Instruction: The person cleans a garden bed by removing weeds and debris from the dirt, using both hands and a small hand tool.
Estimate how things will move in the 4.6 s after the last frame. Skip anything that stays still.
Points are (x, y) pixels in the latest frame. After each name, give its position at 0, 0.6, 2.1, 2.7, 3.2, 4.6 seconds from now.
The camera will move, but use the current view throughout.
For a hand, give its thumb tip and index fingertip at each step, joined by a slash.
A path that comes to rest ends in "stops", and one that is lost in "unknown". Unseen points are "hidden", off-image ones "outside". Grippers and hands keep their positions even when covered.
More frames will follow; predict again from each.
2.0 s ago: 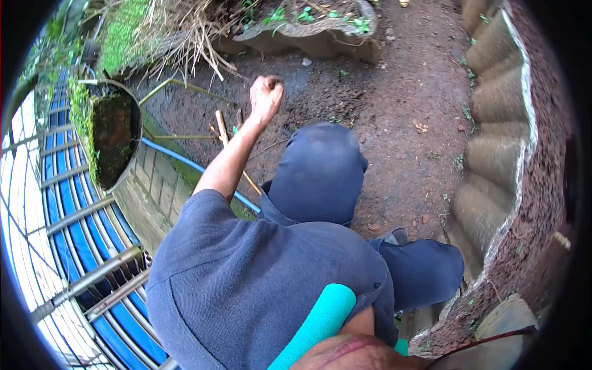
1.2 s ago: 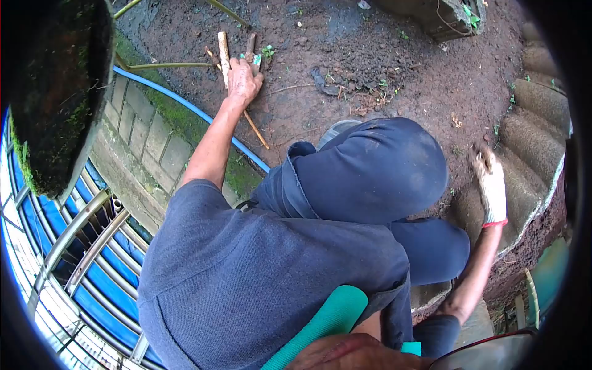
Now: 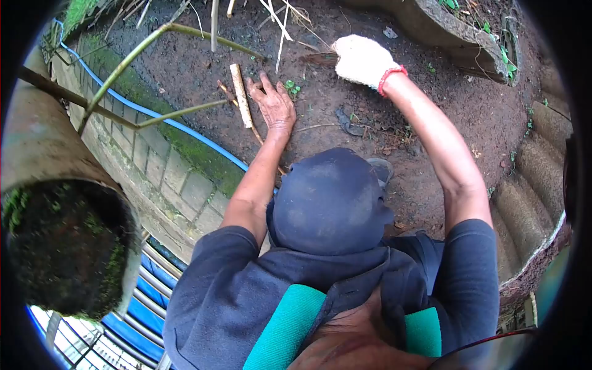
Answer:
small green hand trowel: (324, 59) hidden (367, 26) (503, 120) (456, 76) (396, 32)
left hand: (280, 86)/(259, 73) (278, 86)/(252, 76) (280, 83)/(255, 73) (368, 34)/(355, 15) (398, 90)/(405, 86) (310, 106)/(313, 100)
right hand: (340, 58)/(335, 48) (243, 25)/(243, 26) (382, 36)/(382, 37) (505, 123)/(505, 122) (456, 90)/(456, 81) (406, 53)/(406, 49)

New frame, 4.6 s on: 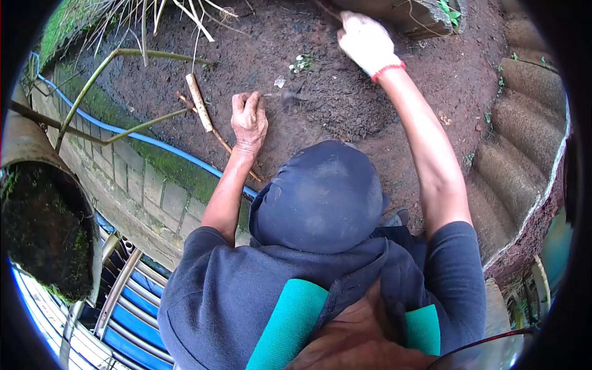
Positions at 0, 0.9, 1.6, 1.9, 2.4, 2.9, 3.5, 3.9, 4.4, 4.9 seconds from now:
small green hand trowel: (331, 12) (411, 67) (419, 80) (417, 85) (402, 112) (408, 135) (468, 165) (479, 124) (487, 98) (486, 60)
black plastic scrap: (290, 98) (248, 85) (278, 64) (281, 72) (287, 84) (282, 75) stops
left hand: (257, 100)/(259, 94) (257, 91)/(239, 82) (282, 81)/(271, 75) (270, 77)/(263, 73) (284, 98)/(272, 81) (256, 85)/(232, 76) (257, 85)/(233, 74) (255, 88)/(232, 79) (256, 86)/(232, 77) (252, 85)/(231, 74)
right hand: (343, 30)/(345, 26) (408, 82)/(414, 77) (413, 98)/(428, 88) (414, 100)/(427, 91) (409, 125)/(417, 116) (408, 150)/(406, 148) (459, 167)/(459, 170) (472, 128)/(470, 131) (483, 105)/(481, 108) (488, 65)/(487, 68)

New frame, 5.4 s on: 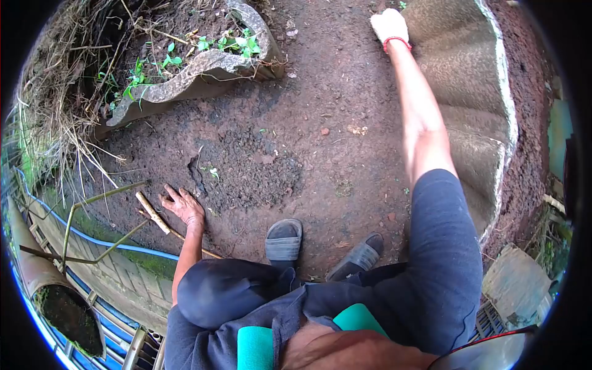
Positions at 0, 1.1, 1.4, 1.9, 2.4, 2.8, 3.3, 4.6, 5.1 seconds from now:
small green hand trowel: (376, 9) outside outside outside outside outside hidden hidden hidden
crumpled dry leaf: hidden hidden (208, 66) (262, 221) stops
left hand: (181, 188)/(163, 185) outside (189, 51)/(189, 48) unknown
right hand: (377, 15)/(382, 18) (342, 6)/(351, 8) outside unknown

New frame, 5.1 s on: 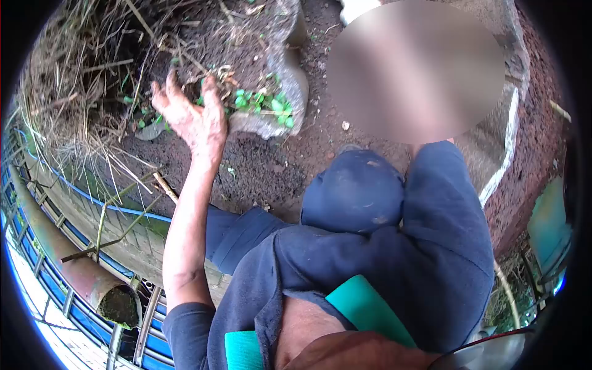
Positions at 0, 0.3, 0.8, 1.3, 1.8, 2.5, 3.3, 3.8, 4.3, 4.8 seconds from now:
small green hand trowel: hidden hidden hidden (316, 142) (339, 176) (339, 183) (352, 134) (370, 135) stops
black plastic scrap: hidden hidden (213, 165) (213, 165) (213, 165) (213, 165) (213, 165) (224, 157) (323, 255) (422, 338)
handful of soil and debris: hidden hidden hidden hidden hidden (262, 175) (262, 175) (262, 175) (259, 199) (411, 336)
left hand: (209, 78)/(171, 69) (211, 80)/(170, 71) (217, 78)/(176, 69) (207, 74)/(168, 70) (192, 52)/(155, 60) (195, 100)/(171, 98) (200, 169)/(185, 165) (242, 165)/(234, 153) (253, 198)/(259, 181) (430, 343)/(442, 328)
right hand: (349, 6)/(350, 5) (390, 42)/(386, 36) (355, 130)/(354, 122) (340, 162)/(341, 154) (348, 197)/(354, 191) (330, 206)/(338, 202) (344, 160)/(360, 151) (286, 183)/(310, 160) (266, 197)/(264, 184) (423, 347)/(437, 336)

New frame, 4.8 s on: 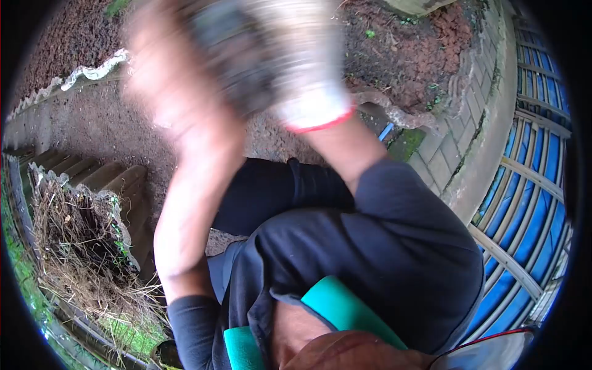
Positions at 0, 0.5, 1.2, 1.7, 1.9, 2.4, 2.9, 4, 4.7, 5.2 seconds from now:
left hand: (171, 13)/outside (91, 117)/(101, 104) (150, 212)/(152, 208) (153, 225)/(156, 221) (153, 225)/(155, 222) (149, 236)/(152, 233) (143, 226)/(144, 222) (98, 285)/(95, 292) (186, 183)/(184, 181) (102, 268)/(94, 267)
right hand: outside (359, 10)/outside (364, 23)/(366, 22) (388, 22)/(391, 21) (363, 21)/(365, 20) (399, 7)/outside unknown

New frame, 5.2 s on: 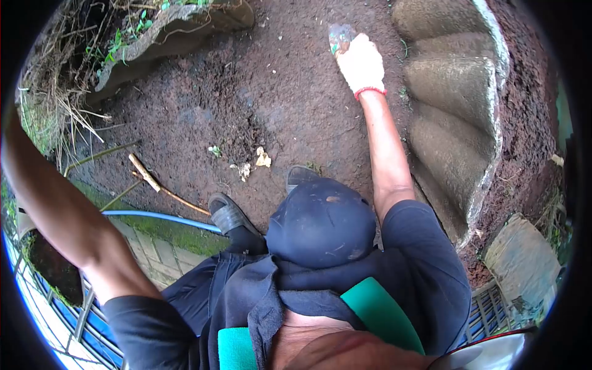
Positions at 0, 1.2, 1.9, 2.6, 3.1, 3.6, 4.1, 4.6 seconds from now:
small green hand trowel: (341, 41) (289, 37) (337, 44) stops
left hand: (61, 55)/(57, 41) (60, 45)/(61, 38) outside outside outside outside outside (103, 40)/(104, 44)
right hand: (339, 47)/(361, 44) (301, 40)/(289, 29) (329, 59)/(348, 38) stops

